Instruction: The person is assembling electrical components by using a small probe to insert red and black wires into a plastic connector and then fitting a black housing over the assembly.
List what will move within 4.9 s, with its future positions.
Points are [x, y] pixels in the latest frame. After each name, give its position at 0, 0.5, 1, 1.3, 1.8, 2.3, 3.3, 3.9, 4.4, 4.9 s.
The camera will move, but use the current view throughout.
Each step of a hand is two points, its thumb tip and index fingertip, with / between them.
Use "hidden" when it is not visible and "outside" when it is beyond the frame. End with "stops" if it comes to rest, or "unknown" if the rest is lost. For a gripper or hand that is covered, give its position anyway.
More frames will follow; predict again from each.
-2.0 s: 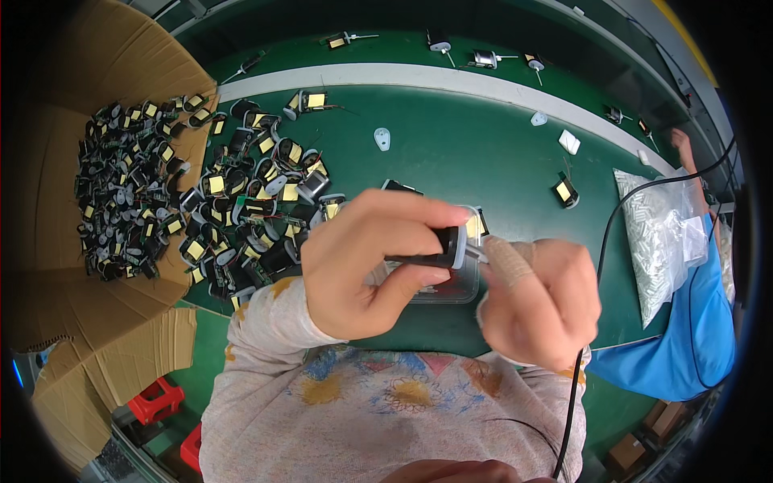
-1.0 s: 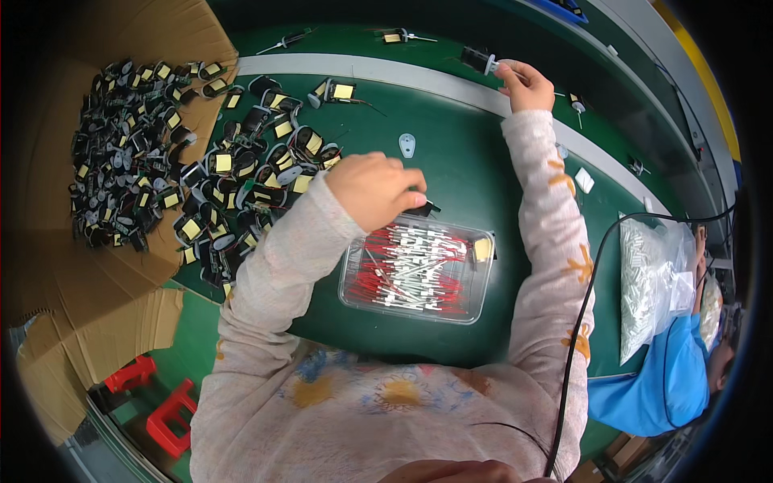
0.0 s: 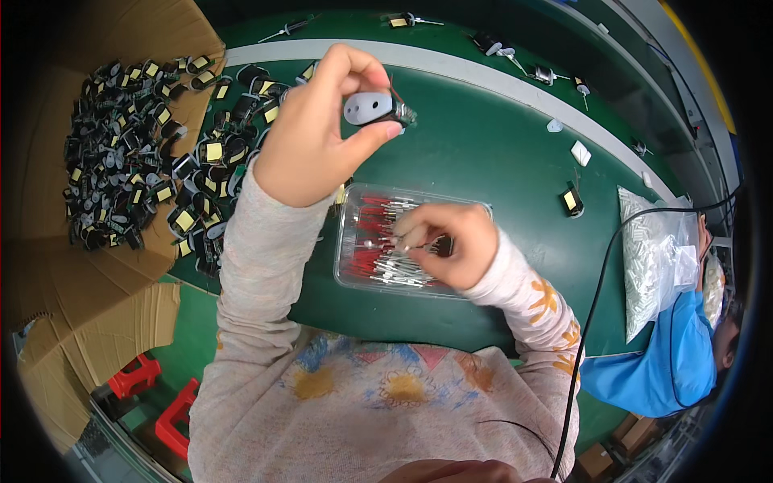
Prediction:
black module with gray cap: [377, 110] [382, 172] [426, 261] [445, 262] [485, 232] [486, 236] [485, 233] [485, 231] [485, 230] [484, 243]
white probe with red wires: [402, 246] [447, 226] [515, 246] [545, 236] [591, 279] [585, 286] [545, 309] [555, 293] [562, 288] [527, 280]
left hand: [387, 130]/[381, 84] [376, 223]/[395, 160] [417, 293]/[448, 253] [439, 310]/[467, 259] [471, 248]/[488, 207] [467, 246]/[483, 209] [439, 240]/[480, 204] [436, 233]/[481, 200] [432, 232]/[480, 199] [445, 242]/[491, 207]
right hand: [423, 250]/[406, 235] [462, 230]/[453, 187] [494, 251]/[529, 187] [505, 251]/[525, 216] [567, 280]/[588, 257] [557, 279]/[578, 259] [508, 294]/[555, 280] [518, 276]/[554, 268] [525, 283]/[556, 263] [508, 261]/[530, 249]

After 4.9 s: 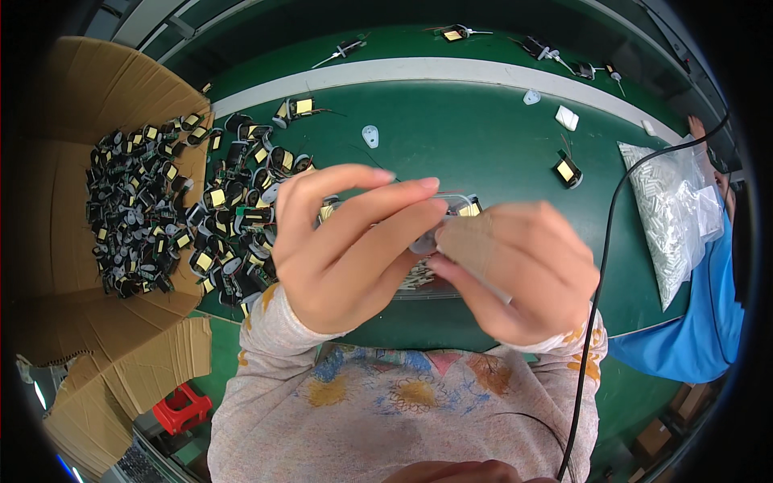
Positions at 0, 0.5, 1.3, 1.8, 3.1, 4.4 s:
black module with gray cap: [419, 237] [414, 236] [401, 69] [421, 33] stops
black module with gray cap: [301, 107] [301, 107] [297, 111] [295, 113] [412, 249] [439, 212]
white probe with red wires: [465, 266] [458, 239] [436, 70] [444, 48] stops
white probe with red wires: hidden hidden hidden hidden [499, 169] [537, 246]
left hand: [401, 243]/[423, 200] [434, 256]/[409, 232] [296, 96]/[287, 83] [284, 124]/[292, 106] [419, 289]/[433, 237] [440, 231]/[434, 187]
right hand: [460, 249]/[468, 232] [489, 269]/[481, 222] [446, 58]/[441, 65] [424, 121]/[413, 100] [501, 174]/[509, 107] [507, 249]/[531, 221]

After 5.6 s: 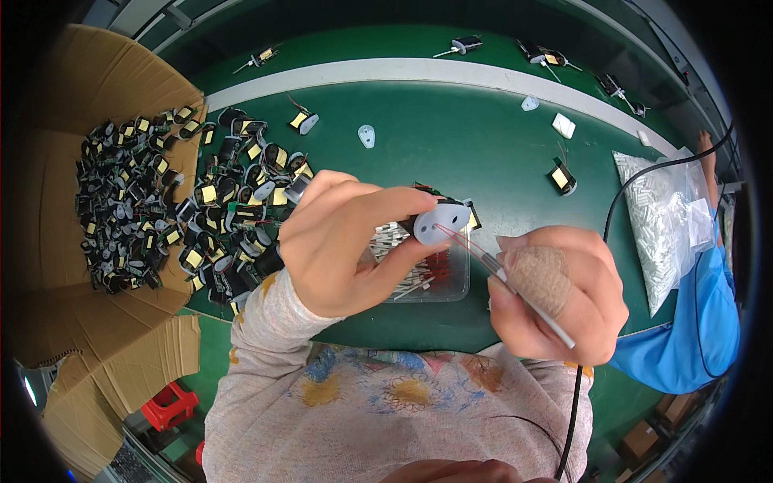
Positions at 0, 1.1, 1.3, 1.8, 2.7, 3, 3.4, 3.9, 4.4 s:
white probe with red wires: [513, 285] [523, 282] [525, 284] [519, 296] [520, 291] [511, 304] [515, 301] [506, 319] [489, 317]
left hand: [429, 235]/[423, 198] [420, 234]/[416, 201] [422, 233]/[415, 204] [417, 231]/[414, 202] [413, 228]/[415, 198] [420, 236]/[418, 203] [415, 239]/[410, 208] [421, 240]/[412, 215] [397, 240]/[396, 216]
right hand: [501, 272]/[519, 256] [495, 262]/[519, 247] [494, 265]/[519, 251] [487, 276]/[510, 266] [491, 272]/[509, 255] [484, 281]/[502, 273] [491, 286]/[509, 274] [488, 286]/[504, 285] [479, 285]/[489, 288]

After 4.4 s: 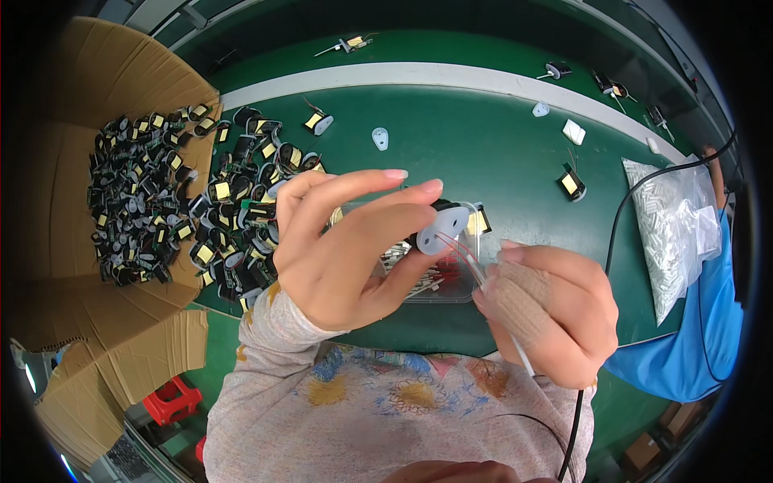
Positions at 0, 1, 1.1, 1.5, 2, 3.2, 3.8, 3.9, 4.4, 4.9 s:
black module with gray cap: [437, 227] [432, 252] [434, 251] [410, 192] [467, 40] [469, 51] stops
black module with gray cap: [318, 122] [318, 122] [318, 122] [318, 122] [324, 118] [369, 182] [449, 242] [446, 240] [447, 244] [453, 228]
white probe with red wires: [498, 308] [482, 255] [483, 253] [485, 193] [491, 45] [498, 57] stops
white probe with red wires: hidden hidden hidden hidden hidden [487, 183] [516, 185] [517, 186] [573, 197] [568, 269]
left hand: [409, 238]/[410, 212] [447, 267]/[437, 239] [451, 270]/[440, 243] [435, 205]/[422, 178] [319, 125]/[308, 111] [375, 231]/[394, 174] [459, 276]/[476, 227] [454, 284]/[473, 232] [456, 296]/[473, 238] [453, 249]/[462, 200]
right hand: [489, 284]/[498, 285] [506, 276]/[495, 235] [495, 269]/[486, 235] [478, 196]/[465, 185] [484, 36]/[488, 37] [486, 184]/[499, 119] [506, 188]/[508, 167] [506, 194]/[509, 171] [556, 204]/[574, 179] [516, 268]/[552, 243]

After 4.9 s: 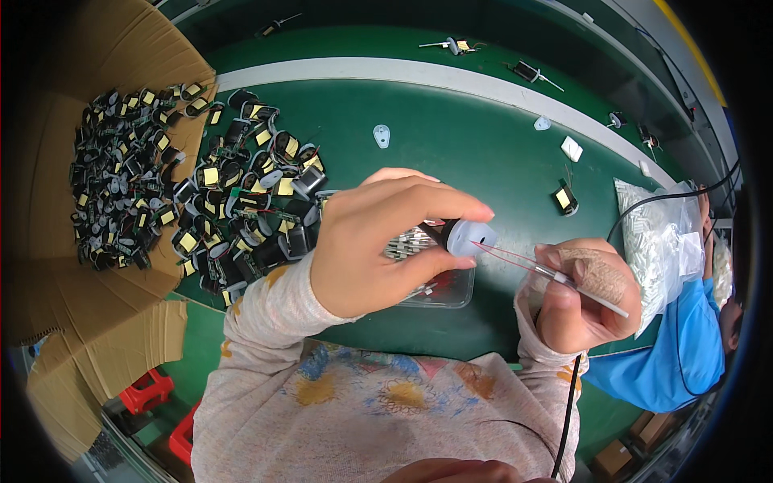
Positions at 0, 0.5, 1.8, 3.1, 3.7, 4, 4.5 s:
black module with gray cap: [459, 237] [454, 238] [450, 240] [443, 203] [439, 47] [430, 48] [430, 48]
black module with gray cap: [473, 228] [473, 228] [473, 228] [473, 228] [470, 232] [477, 156] [382, 127]
white probe with red wires: [572, 286] [549, 295] [504, 326] [497, 208] [463, 52] stops
left hand: [458, 257]/[475, 211] [452, 244]/[459, 214] [453, 243]/[467, 218] [454, 220]/[447, 194] [477, 224]/[475, 212] [460, 168]/[463, 153] [387, 119]/[384, 108]
right hand: [524, 282]/[560, 261] [504, 287]/[538, 267] [478, 312]/[516, 317] [493, 219]/[489, 194] [463, 42]/[469, 43] [508, 113]/[505, 89] [434, 271]/[406, 256]

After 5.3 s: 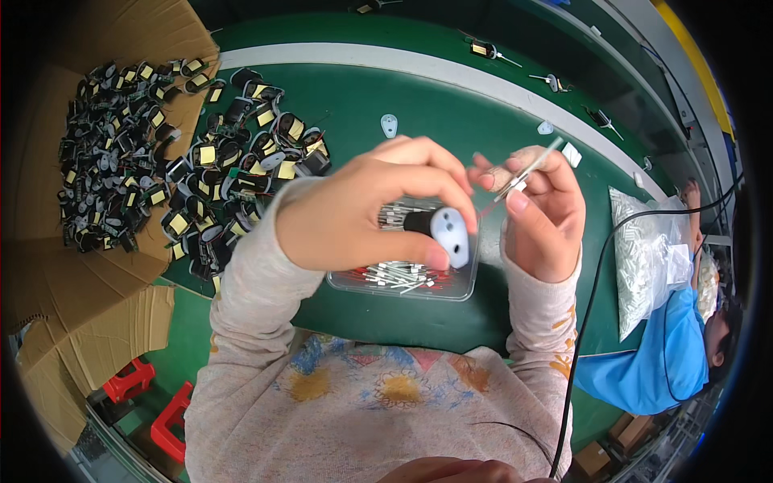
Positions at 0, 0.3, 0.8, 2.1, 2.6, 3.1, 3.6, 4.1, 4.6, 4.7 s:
black module with gray cap: [437, 231] [451, 238] [452, 244] [446, 215] [442, 214] [437, 210] [432, 208] [446, 214] [443, 231] [446, 230]
white probe with red wires: [524, 175] [524, 208] [539, 221] [564, 264] [543, 274] [526, 274] [516, 267] [497, 252] [515, 241] [516, 239]
left hand: [437, 272]/[461, 228] [456, 285]/[477, 235] [456, 292]/[479, 243] [465, 232]/[474, 188] [457, 225]/[471, 189] [454, 221]/[461, 187] [443, 221]/[446, 186] [443, 226]/[468, 196] [472, 267]/[463, 228] [476, 256]/[467, 221]
right hand: [513, 197]/[512, 162] [494, 219]/[508, 191] [506, 225]/[532, 206] [546, 261]/[574, 248] [521, 267]/[554, 252] [512, 269]/[549, 264] [499, 273]/[542, 268] [491, 255]/[524, 251] [522, 250]/[542, 235] [526, 249]/[544, 232]

